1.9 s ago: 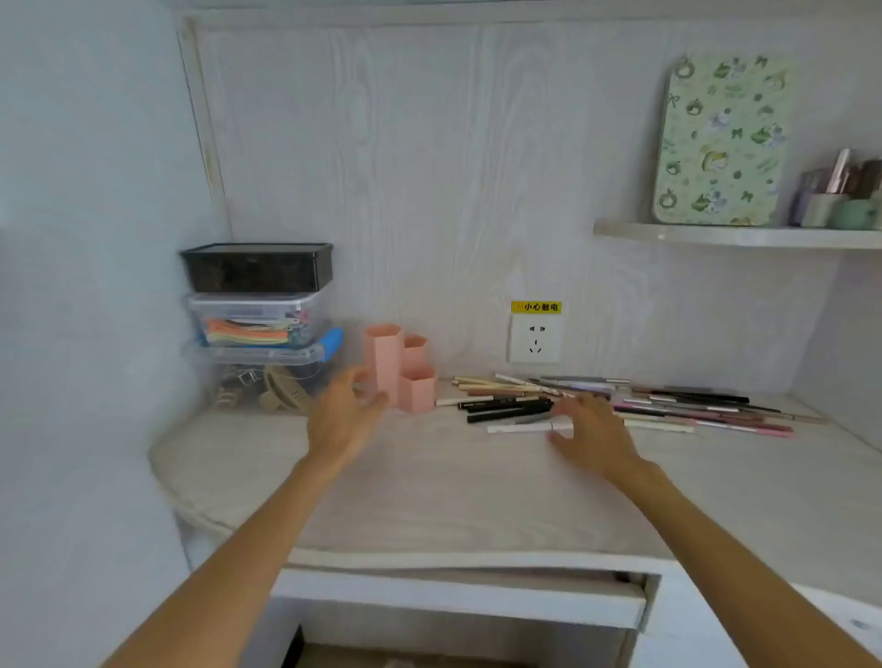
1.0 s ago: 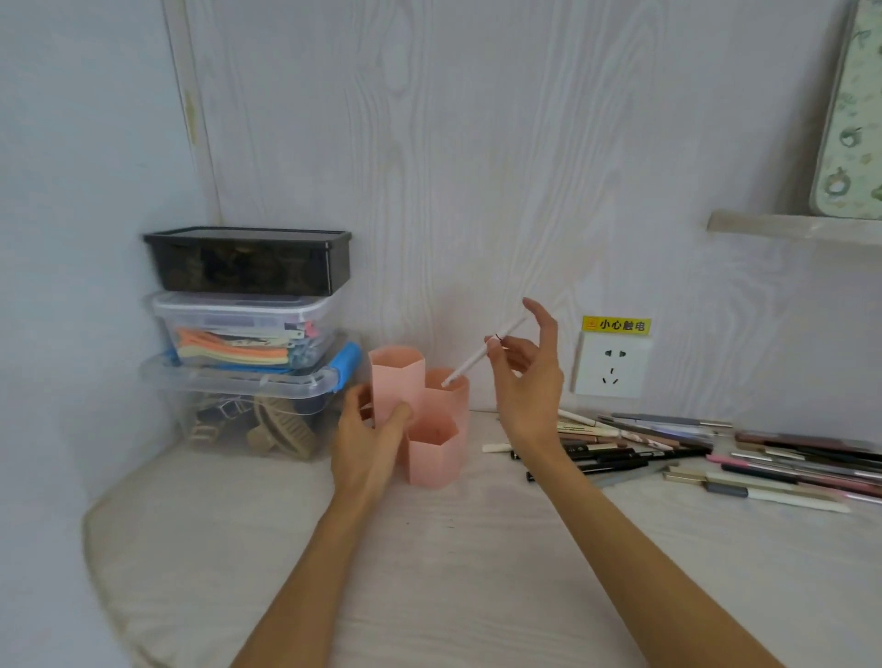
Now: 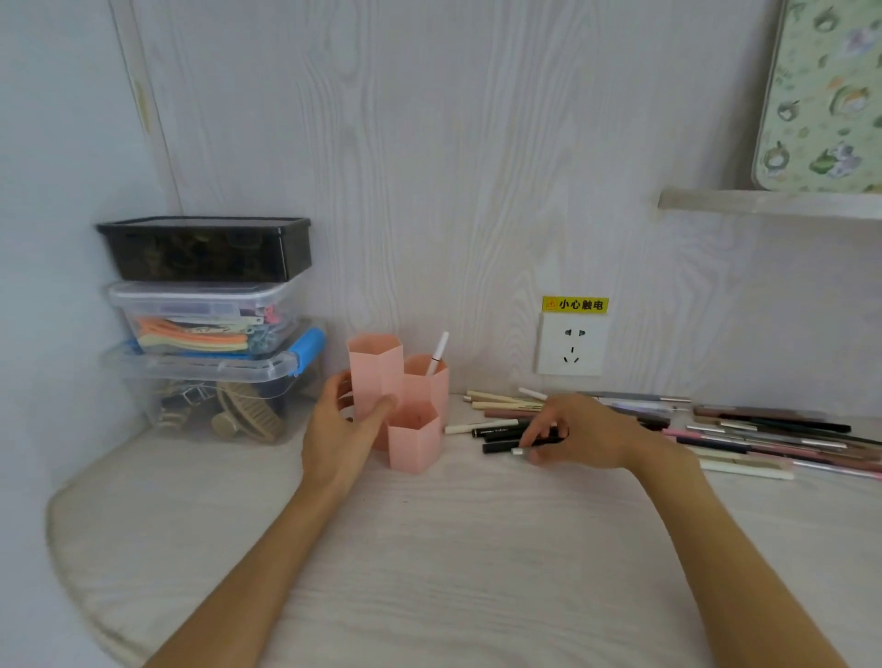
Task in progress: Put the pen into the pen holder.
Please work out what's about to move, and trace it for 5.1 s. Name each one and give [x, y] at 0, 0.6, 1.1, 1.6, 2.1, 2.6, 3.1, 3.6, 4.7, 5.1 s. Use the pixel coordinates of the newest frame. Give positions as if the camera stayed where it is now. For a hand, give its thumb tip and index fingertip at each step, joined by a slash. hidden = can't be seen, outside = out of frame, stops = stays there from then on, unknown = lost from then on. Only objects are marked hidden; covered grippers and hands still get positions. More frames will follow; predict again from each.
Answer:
slim grey pen: [531, 450] [387, 310] [349, 343] stops
black pen: [504, 446] [504, 446] [504, 446] [513, 372] [423, 353] stops
black pen: [504, 437] [504, 437] [504, 437] [504, 437] [512, 432] [518, 429] [533, 334] [434, 353] stops
black pen with cream end: [482, 428] [482, 428] [482, 428] [482, 428] [482, 428] [482, 428] [482, 428] hidden [498, 313] [476, 327]
right hand: [524, 454]/[515, 446] [421, 290]/[431, 264] [513, 410]/[505, 408] [517, 380]/[511, 369] [460, 373]/[453, 361] [513, 439]/[507, 426] [558, 316]/[567, 310] [453, 367]/[447, 329] [490, 316]/[516, 293] [464, 329]/[479, 320]

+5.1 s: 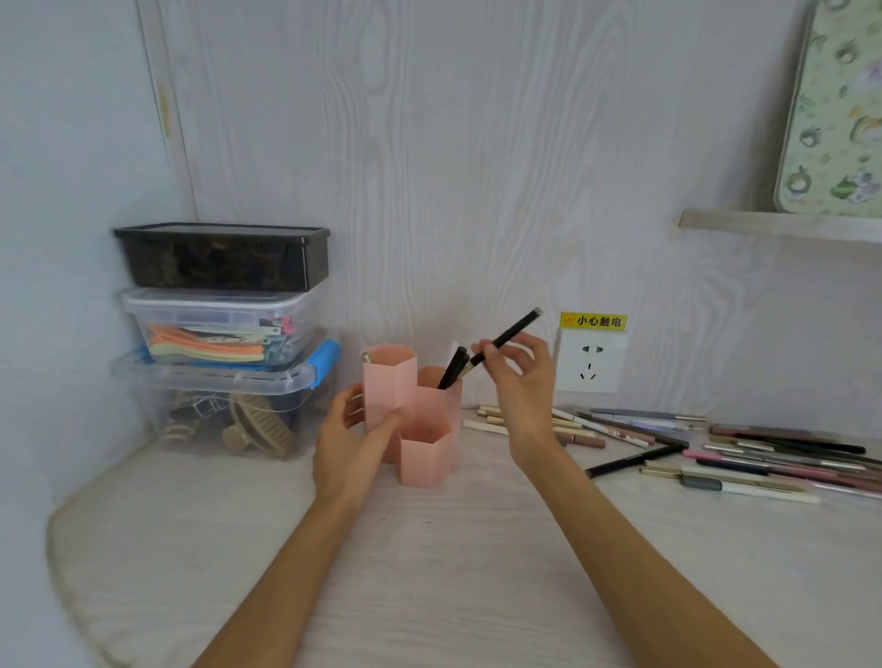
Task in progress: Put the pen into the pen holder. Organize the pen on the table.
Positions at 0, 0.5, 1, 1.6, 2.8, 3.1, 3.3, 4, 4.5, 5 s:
black pen with cream end: [499, 342] [447, 370] stops
black pen: [634, 460] [634, 460] [661, 464] [596, 458] [536, 447] stops
slim gold pen: [737, 482] [737, 482] hidden hidden [529, 480] [454, 426] [390, 308] [362, 339] stops
beige pen: [664, 472] [664, 472] [664, 472] [590, 474] [546, 470] [501, 473] [501, 473] [512, 469] [523, 312] [380, 327]
white pen with grey cap: [748, 490] [748, 490] [748, 490] [748, 490] [716, 486] [630, 458] stops
left hand: [404, 412]/[368, 381] [400, 409]/[352, 371] [595, 461]/[596, 434] [518, 452]/[522, 423] [484, 479]/[487, 471] [420, 402]/[422, 383] [324, 278]/[318, 272] [386, 375]/[322, 336] [404, 414]/[362, 373] [380, 394]/[359, 373]
right hand: [486, 343]/[501, 335] [463, 382]/[460, 349] [646, 459]/[637, 421] [579, 470]/[562, 456] [588, 463]/[579, 456] [513, 447]/[503, 440] [504, 461]/[489, 445] [503, 466]/[493, 456] [549, 267]/[572, 220] [380, 312]/[375, 298]

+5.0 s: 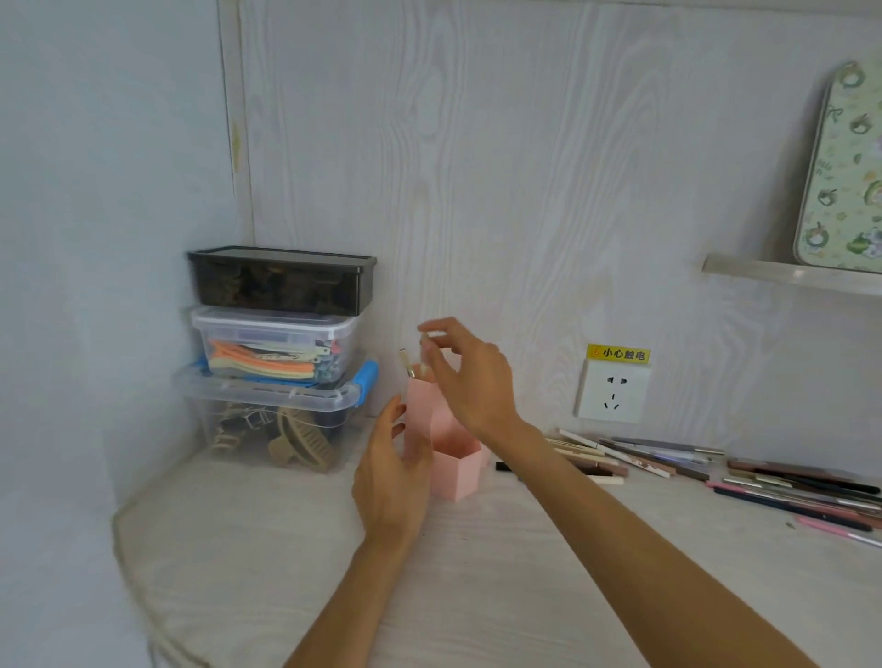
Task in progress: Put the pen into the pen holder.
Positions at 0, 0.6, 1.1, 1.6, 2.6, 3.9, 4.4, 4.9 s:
pink hexagonal pen holder: [441, 438] [457, 427] [457, 427] [457, 427] [457, 427] [444, 420] [458, 423] [458, 423]
black pen: [580, 473] [580, 473] [604, 480] [596, 501] [568, 484] [458, 377] [473, 383] [473, 383]
white pen with grey cap: [672, 488] [672, 488] [605, 488] [588, 496] [442, 419] stops
left hand: [422, 416]/[400, 394] [491, 456]/[490, 452] [551, 492]/[544, 482] [538, 493]/[539, 482] [437, 410]/[438, 385] [449, 443]/[417, 423] [505, 475]/[524, 466] [510, 462]/[510, 436]
right hand: [428, 339]/[422, 326] [597, 446]/[583, 423] [587, 481]/[574, 467] [568, 494]/[563, 485] [567, 478]/[555, 483] [456, 345]/[447, 357] [590, 465]/[578, 434] [574, 476]/[554, 455]

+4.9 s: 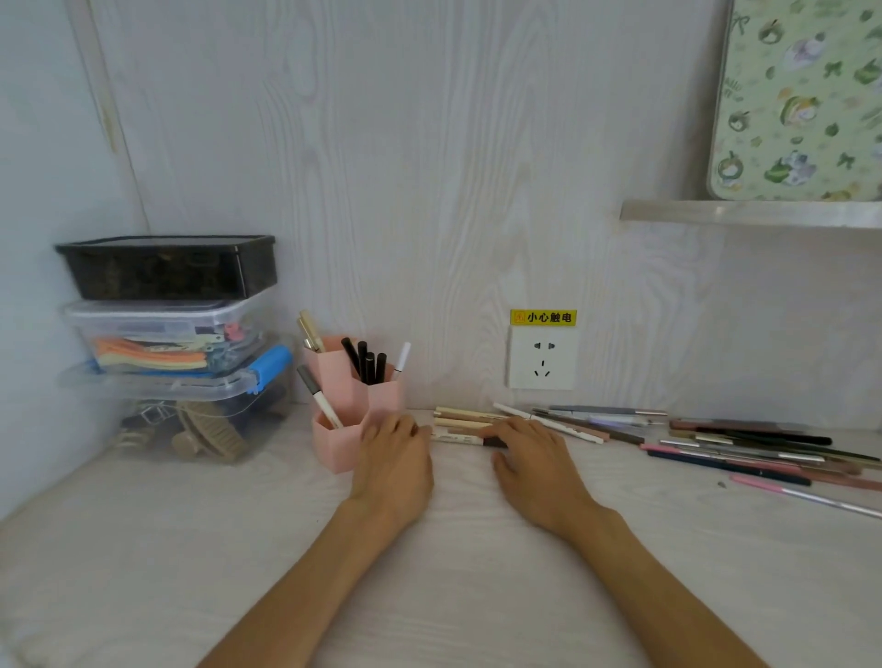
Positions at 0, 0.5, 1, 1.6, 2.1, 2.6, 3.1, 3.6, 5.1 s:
pink hexagonal pen holder: [354, 402] [354, 402] [354, 402] [354, 402] [360, 410] [367, 424] [390, 429] [382, 430] [382, 430]
white pen with grey cap: [466, 439] [403, 426] [370, 309] hidden hidden hidden [389, 392] stops
rose-brown pen: hidden [464, 457] [463, 460] [483, 458] [430, 371] [374, 397] [334, 394] stops
cream pen: [463, 423] [463, 423] [463, 423] [463, 423] [463, 423] [463, 423] [463, 423] [463, 423] [414, 346]
pinkish-brown pencil: hidden hidden hidden hidden hidden hidden hidden [468, 418] [490, 458]
left hand: [426, 438]/[432, 412] [395, 408]/[395, 408] [370, 271]/[354, 247] [325, 388]/[284, 375] [380, 429]/[345, 425] [365, 433]/[350, 427] [359, 415]/[338, 396] [314, 379]/[295, 356] [430, 342]/[410, 322]
right hand: [495, 449]/[477, 428] [484, 459]/[457, 442] [483, 460]/[457, 446] [502, 448]/[495, 436] [453, 377]/[444, 376] [353, 357]/[350, 367] [322, 312]/[339, 314] [514, 439]/[509, 409] [526, 454]/[508, 441]

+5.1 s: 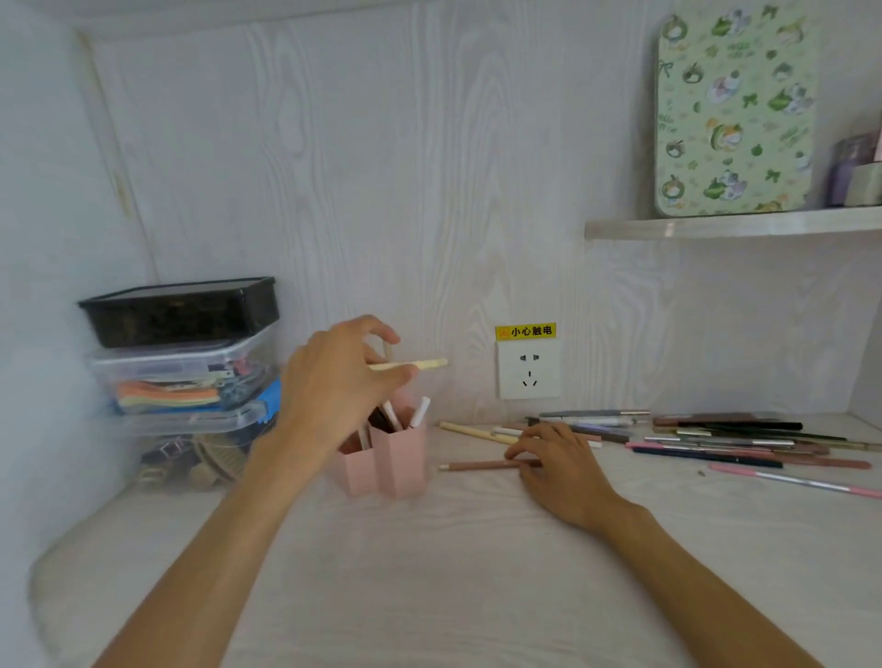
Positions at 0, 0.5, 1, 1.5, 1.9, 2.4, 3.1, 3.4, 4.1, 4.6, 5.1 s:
cream pen: [407, 366] [409, 404] [398, 405] stops
pinkish-brown pencil: [488, 466] [489, 464] [491, 464] [420, 342] [387, 353] [394, 368] stops
cream pen: [477, 432] [477, 432] [477, 432] [477, 432] [477, 432] [477, 432] [477, 448] [511, 475] [374, 383] [402, 411] [387, 401]
slim white pen: [531, 435] [531, 435] [531, 435] [531, 435] [531, 435] [531, 435] [530, 450] stops
left hand: [420, 362]/[402, 346] [408, 408]/[413, 400] [330, 347]/[337, 334] [343, 429]/[335, 426] [359, 440]/[343, 429] [351, 430]/[338, 420] [493, 463]/[499, 435] [497, 455]/[509, 436] [364, 371]/[398, 365] [416, 414]/[410, 402] [339, 407]/[312, 388]
right hand: [520, 459]/[503, 449] [518, 457]/[503, 449] [516, 461]/[511, 457] [475, 316]/[461, 318] [403, 342]/[404, 323] [486, 381]/[479, 387] [538, 452]/[524, 432] [537, 450]/[520, 443] [535, 453]/[519, 448] [537, 454]/[520, 448] [532, 453]/[516, 441]

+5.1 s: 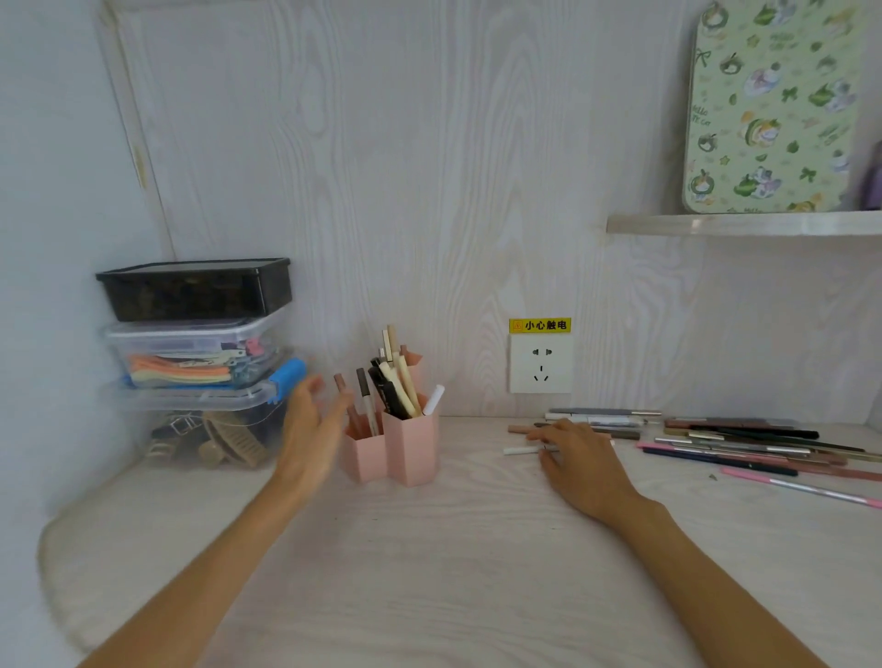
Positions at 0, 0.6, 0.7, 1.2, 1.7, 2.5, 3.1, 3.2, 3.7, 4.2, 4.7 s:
pink hexagonal pen holder: [395, 431] [442, 430] [445, 430] [446, 426] [418, 410] [434, 411] [434, 411] [434, 411] [434, 411] [434, 411] [420, 406]
slim white pen: [535, 449] [560, 348] [555, 301] [426, 342] [395, 351] stops
long dusty-pink pencil: [532, 430] [532, 430] [532, 430] [532, 430] [532, 430] [492, 467] [405, 419] [387, 363] [399, 353] [396, 342] [396, 342]
dark brown pen: [617, 434] [617, 434] [617, 434] [617, 434] [617, 434] [528, 460] [525, 455] [524, 455] [524, 455] [542, 455] [529, 350]
left hand: [349, 391]/[323, 371] [452, 440]/[418, 410] [459, 455]/[426, 416] [449, 458]/[424, 425] [438, 439]/[398, 417] [476, 464]/[486, 443] [392, 367]/[378, 357] [355, 312]/[337, 307] [419, 336]/[411, 340] [428, 423]/[368, 391] [430, 439]/[406, 424]
right hand: [540, 448]/[525, 436] [586, 320]/[615, 286] [572, 279]/[614, 236] [424, 318]/[417, 318] [494, 319]/[477, 337] [530, 460]/[504, 446] [545, 459]/[513, 448] [544, 459]/[512, 447] [544, 459]/[512, 445] [543, 450]/[537, 443] [513, 366]/[506, 355]

